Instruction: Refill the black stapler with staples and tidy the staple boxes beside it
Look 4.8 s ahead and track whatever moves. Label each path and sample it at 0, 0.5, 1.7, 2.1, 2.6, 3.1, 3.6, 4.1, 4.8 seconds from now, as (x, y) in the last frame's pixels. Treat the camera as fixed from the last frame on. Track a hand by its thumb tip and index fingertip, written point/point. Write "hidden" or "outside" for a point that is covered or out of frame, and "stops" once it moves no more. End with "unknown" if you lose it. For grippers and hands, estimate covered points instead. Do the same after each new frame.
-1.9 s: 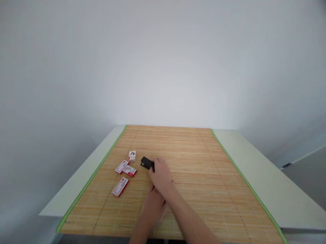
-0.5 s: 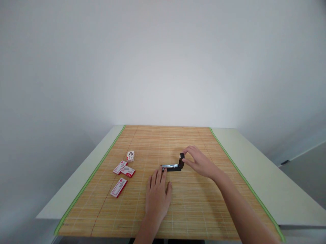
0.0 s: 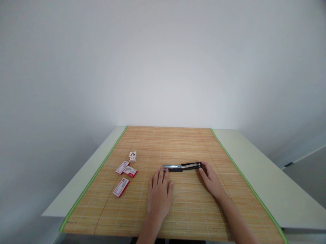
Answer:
red and white staple box: (130, 171) (130, 171) (165, 184) (174, 185) (173, 186) (177, 187) (172, 187) (172, 187) (178, 187)
left hand: (169, 182)/(169, 169) (144, 176)/(142, 168) (160, 190)/(161, 181) (169, 191)/(171, 182) (171, 195)/(171, 183) (165, 194)/(166, 185) (165, 194)/(166, 185) (164, 194)/(166, 185) (167, 195)/(167, 186)
right hand: (201, 170)/(199, 162) (202, 169)/(202, 159) (197, 183)/(197, 180) (181, 192)/(181, 190) (181, 191)/(182, 185) (184, 191)/(182, 183) (174, 187)/(172, 188) (178, 185)/(177, 186) (187, 191)/(185, 185)

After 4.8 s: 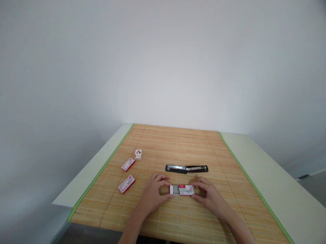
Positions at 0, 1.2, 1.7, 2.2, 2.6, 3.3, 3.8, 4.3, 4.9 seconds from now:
black stapler: (186, 169) (186, 169) (187, 177) (187, 179) (187, 179) (187, 179) (190, 180) (187, 178) (178, 177)
left hand: (172, 197)/(173, 188) (171, 176)/(171, 166) (172, 183)/(172, 174) (173, 185)/(173, 176) stops
right hand: (194, 195)/(191, 189) (181, 192)/(178, 190) (181, 178)/(178, 177) (177, 179)/(176, 177) (176, 179)/(175, 177) (180, 184)/(176, 180) (206, 182)/(206, 166) (201, 177)/(200, 172) (175, 181)/(175, 174)

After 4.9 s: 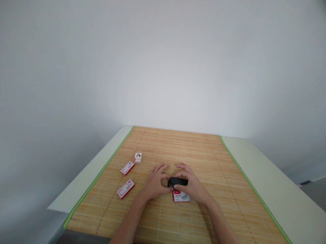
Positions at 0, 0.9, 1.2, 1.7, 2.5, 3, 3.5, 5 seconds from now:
black stapler: (178, 182) (190, 182) (193, 184) (193, 188) (190, 190) stops
red and white staple box: (181, 197) (178, 194) (171, 190) (175, 193) (182, 195) (182, 195) (182, 195) hidden
staple box with red-bordered label: (126, 188) (126, 188) (126, 188) (126, 188) (126, 188) (127, 191) (178, 191) (184, 195)
left hand: (173, 191)/(173, 181) (175, 202)/(184, 186) (175, 194)/(174, 181) (176, 203)/(175, 185) (180, 211)/(176, 178) (118, 199)/(135, 182) (175, 203)/(182, 182) (126, 179)/(134, 166)
right hand: (176, 187)/(176, 179) (194, 189)/(193, 177) (194, 190)/(196, 179) (197, 192)/(195, 184) (201, 189)/(198, 181) (200, 189)/(196, 182) (196, 192)/(194, 183) (200, 191)/(196, 184)

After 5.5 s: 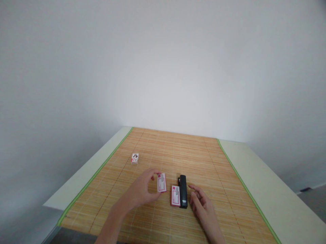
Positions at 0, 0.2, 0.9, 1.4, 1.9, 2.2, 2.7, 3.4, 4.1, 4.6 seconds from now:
black stapler: (183, 191) (183, 191) (183, 191) (183, 191) (183, 191) (183, 191) (183, 192) (184, 192) (227, 191) (226, 191)
staple box with red-bordered label: (161, 182) (173, 195) (176, 195) (176, 195) (176, 195) (176, 197) (176, 195) (177, 195) (202, 195) (222, 195)
small white box with black picture: (135, 158) (135, 158) (135, 158) (145, 163) (174, 178) (176, 180) (176, 180) (176, 180) (198, 180) (215, 180)
left hand: (159, 193)/(161, 176) (173, 206)/(177, 187) (163, 185)/(160, 166) (148, 160)/(146, 159) (174, 175)/(173, 175) (174, 177)/(174, 176) (176, 193)/(172, 182) (177, 195)/(172, 183) unknown
right hand: (193, 193)/(190, 186) (191, 194)/(188, 189) (193, 194)/(191, 197) (191, 195)/(189, 192) (192, 204)/(190, 189) (180, 211)/(186, 190) (181, 212)/(185, 191) (181, 209)/(185, 191) (226, 207)/(224, 191) (224, 208)/(224, 192)

